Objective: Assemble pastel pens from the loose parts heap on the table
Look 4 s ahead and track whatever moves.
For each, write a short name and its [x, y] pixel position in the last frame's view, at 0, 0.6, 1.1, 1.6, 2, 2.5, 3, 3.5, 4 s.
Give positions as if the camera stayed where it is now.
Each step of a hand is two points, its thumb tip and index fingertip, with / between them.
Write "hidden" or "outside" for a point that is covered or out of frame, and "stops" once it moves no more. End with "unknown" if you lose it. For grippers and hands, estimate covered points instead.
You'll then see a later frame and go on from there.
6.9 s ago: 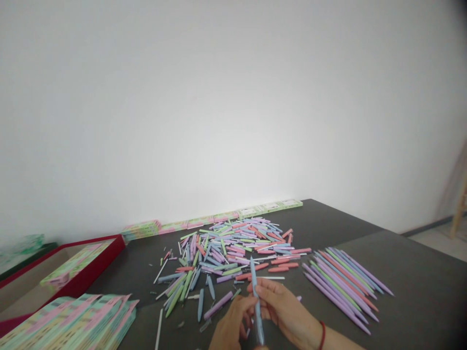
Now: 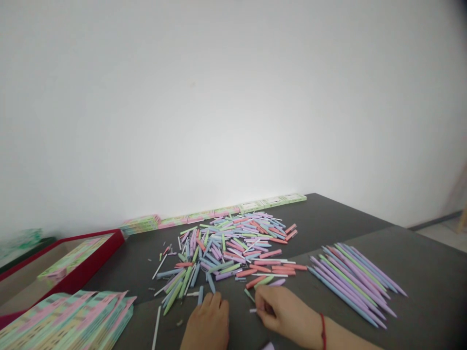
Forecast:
small purple pen plunger: [253, 311] [248, 305] [248, 306] [247, 314] [252, 292] [252, 302] [246, 309] stops
left hand: [216, 320]/[228, 317] [234, 316]/[237, 317] [235, 318]/[239, 320] [242, 319]/[244, 329] [212, 294]/[219, 295] [194, 299]/[199, 302] [221, 322]/[227, 320] [229, 326]/[236, 325] [238, 321]/[241, 314]
right hand: [264, 315]/[260, 315] [253, 302]/[250, 303] [253, 304]/[250, 306] [251, 313]/[250, 313] [257, 295]/[257, 299] [257, 299]/[259, 307] [249, 308]/[250, 306] [253, 314]/[249, 314] [253, 306]/[252, 307]

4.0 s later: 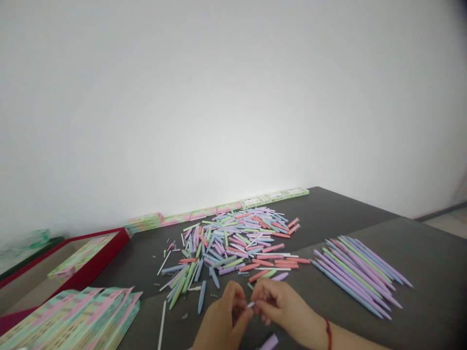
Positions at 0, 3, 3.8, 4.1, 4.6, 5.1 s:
white ink refill: hidden hidden hidden hidden [273, 307] [247, 295]
left hand: [242, 314]/[244, 306] [250, 332]/[259, 333] [257, 325]/[261, 325] [253, 324]/[261, 327] [253, 307]/[254, 297] [251, 300]/[251, 302]
right hand: [256, 300]/[256, 300] [277, 297]/[274, 294] [268, 263]/[266, 264] [269, 262]/[266, 265] [270, 309]/[269, 310] [257, 278]/[257, 285]

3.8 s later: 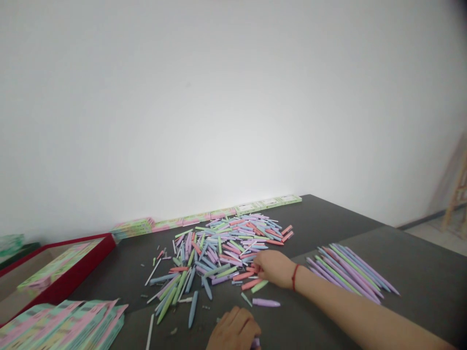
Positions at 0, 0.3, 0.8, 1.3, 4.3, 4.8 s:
white ink refill: hidden hidden [268, 318] [241, 306] hidden hidden
left hand: [250, 338]/[255, 339] [246, 338]/[255, 341] [247, 319]/[248, 308] [245, 311]/[245, 313] unknown
right hand: [262, 271]/[261, 273] [263, 271]/[260, 274] [265, 320]/[264, 322] [251, 288]/[251, 295] [276, 303]/[272, 303] [274, 292]/[274, 297]

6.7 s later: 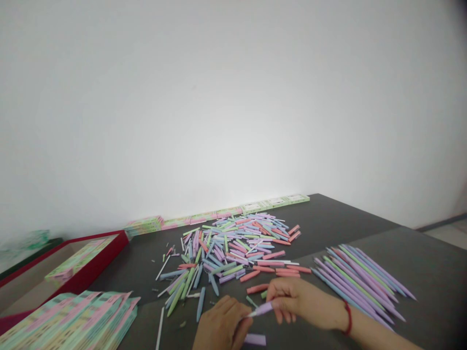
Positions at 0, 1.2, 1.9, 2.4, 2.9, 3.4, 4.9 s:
purple tapered pen front section: [266, 307] [266, 310] [284, 267] [302, 276] [285, 300] [279, 296] [271, 301]
white ink refill: [250, 315] [246, 317] [247, 301] [253, 315] [263, 337] outside [256, 304]
left hand: [244, 319]/[250, 319] [244, 319]/[248, 324] [244, 304]/[247, 315] [257, 323]/[255, 325] unknown
right hand: [270, 305]/[272, 308] [269, 306]/[273, 311] [284, 262]/[284, 265] [299, 271]/[301, 275] [288, 291]/[284, 294] [279, 291]/[278, 292] [265, 287]/[274, 295]

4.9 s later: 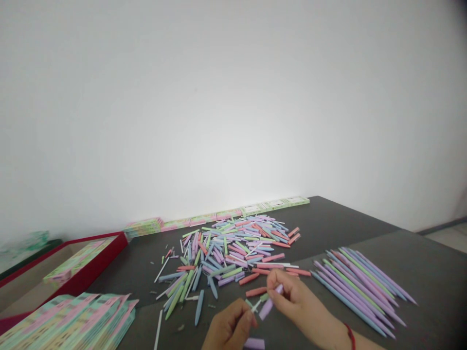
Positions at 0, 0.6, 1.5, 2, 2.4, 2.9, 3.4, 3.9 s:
purple pen barrel: [254, 343] [254, 343] [254, 343] [254, 343] [249, 331] [244, 319] [240, 309] [229, 297]
purple tapered pen front section: [270, 303] [269, 305] [268, 308] [272, 287] [257, 324] [257, 305] [265, 284] [269, 288]
white ink refill: [255, 307] [255, 308] [254, 308] [253, 308] [243, 331] [237, 304] [246, 282] [249, 293]
right hand: [264, 289]/[273, 298] [262, 292]/[272, 300] [264, 296]/[266, 298] [268, 277]/[275, 290] [261, 335]/[263, 325] [260, 308]/[258, 308] [266, 282]/[271, 290] [268, 290]/[270, 294]

